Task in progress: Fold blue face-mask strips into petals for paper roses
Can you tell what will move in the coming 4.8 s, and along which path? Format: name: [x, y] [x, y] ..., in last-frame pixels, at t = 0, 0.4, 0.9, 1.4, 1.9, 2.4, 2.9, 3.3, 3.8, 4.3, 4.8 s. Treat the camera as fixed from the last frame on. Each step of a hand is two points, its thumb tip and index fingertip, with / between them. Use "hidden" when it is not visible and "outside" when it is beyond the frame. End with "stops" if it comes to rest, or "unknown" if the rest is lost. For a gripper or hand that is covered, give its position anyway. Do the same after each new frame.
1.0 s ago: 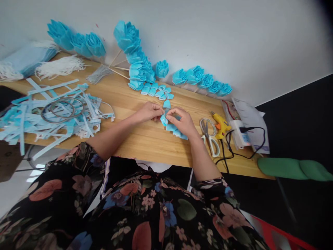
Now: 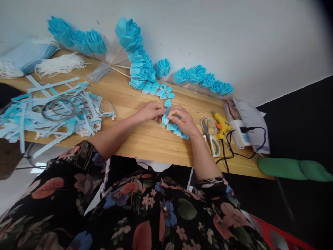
left hand: [166, 111]/[163, 117] [166, 112]/[164, 117] [168, 114]/[165, 117] [169, 114]/[165, 118] [171, 111]/[165, 116] [170, 110]/[167, 113] [171, 115]/[167, 115] [170, 116]/[165, 115] [170, 113]/[166, 115] [169, 118]/[165, 116] [171, 117]/[166, 117]
right hand: [168, 116]/[168, 119] [170, 112]/[169, 115] [174, 112]/[169, 116] [170, 114]/[170, 117] [171, 114]/[171, 116] [175, 113]/[174, 115] [172, 112]/[171, 113] [178, 111]/[170, 110] [169, 114]/[169, 116] [169, 114]/[170, 116] [172, 113]/[172, 116]

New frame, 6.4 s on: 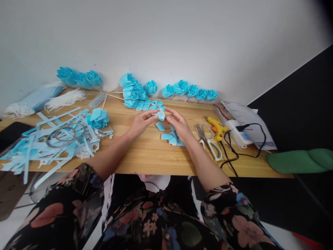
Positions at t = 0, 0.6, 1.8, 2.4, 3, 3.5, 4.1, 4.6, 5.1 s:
blue paper rose on a wooden stick: [99, 119] [99, 119] [104, 108] [116, 75] [118, 80] [112, 64] [125, 68] [136, 65] [119, 59]
blue and white mask petal piece: [161, 115] [168, 113] [172, 112] [170, 112] [170, 113] stops
left hand: [160, 117]/[160, 113] [159, 117]/[161, 109] [102, 95]/[105, 97] [108, 87]/[113, 89] [105, 88]/[110, 92] [98, 75]/[104, 77] [110, 75]/[115, 73] [120, 72]/[125, 73] [107, 70]/[113, 72]
right hand: [166, 117]/[164, 109] [170, 116]/[170, 106] [174, 112]/[172, 106] [173, 113]/[171, 108] [173, 113]/[171, 108] [173, 113]/[170, 108] stops

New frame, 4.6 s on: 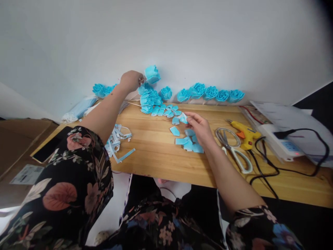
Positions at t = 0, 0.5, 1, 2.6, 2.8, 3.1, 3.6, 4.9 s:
blue paper rose on a wooden stick: [152, 75] [137, 72] [131, 75] [136, 83] [136, 82] [139, 81] [141, 84] [138, 81]
left hand: [138, 83]/[143, 83] [128, 83]/[133, 84] [127, 87]/[132, 89] [133, 92]/[133, 91] [132, 91]/[134, 91] [135, 89]/[136, 89] [137, 91]/[137, 93] [134, 90]/[134, 91]

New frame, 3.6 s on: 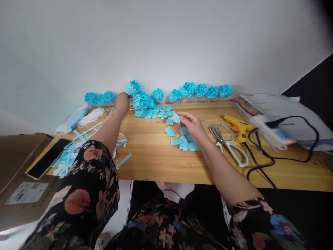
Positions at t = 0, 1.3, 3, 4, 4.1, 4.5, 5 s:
blue paper rose on a wooden stick: [132, 88] [129, 86] [128, 86] [125, 87] [124, 84] [126, 86] [126, 92]

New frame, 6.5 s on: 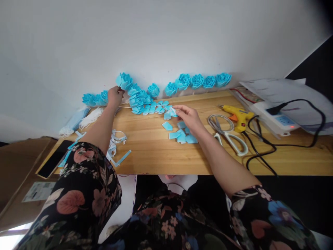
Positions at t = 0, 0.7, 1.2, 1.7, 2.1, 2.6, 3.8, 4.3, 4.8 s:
blue paper rose on a wooden stick: [124, 82] [125, 87] [128, 92] [127, 95] [126, 98] [124, 77] [108, 76] [114, 75] [124, 82]
left hand: [123, 92]/[124, 93] [124, 95]/[122, 97] [123, 98]/[121, 100] [125, 101]/[126, 101] [122, 101]/[122, 104] [120, 89]/[122, 92] [118, 89]/[119, 92] [121, 88]/[122, 93] [124, 96]/[122, 95]

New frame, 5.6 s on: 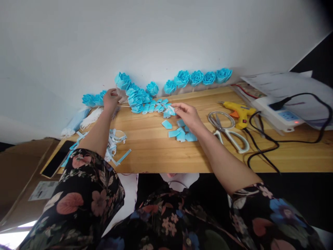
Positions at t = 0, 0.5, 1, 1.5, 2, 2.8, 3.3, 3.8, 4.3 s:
blue and white mask petal piece: [170, 110] [167, 113] [162, 118] [162, 119] [162, 120] [163, 118] [163, 121] [159, 124] [161, 127]
left hand: [119, 98]/[115, 91] [162, 118]/[163, 113] [156, 116]/[161, 115] [158, 120]/[158, 121] [158, 122]/[158, 124] [153, 117]/[153, 112] [161, 122]/[162, 122] [152, 116]/[152, 118] [160, 119]/[157, 121]
right hand: [174, 109]/[170, 106] [171, 112]/[168, 108] [166, 117]/[163, 113] [167, 112]/[162, 111] [160, 123]/[159, 109] [167, 120]/[162, 108] [164, 126]/[156, 112] [164, 127]/[156, 112] [162, 121]/[160, 113]

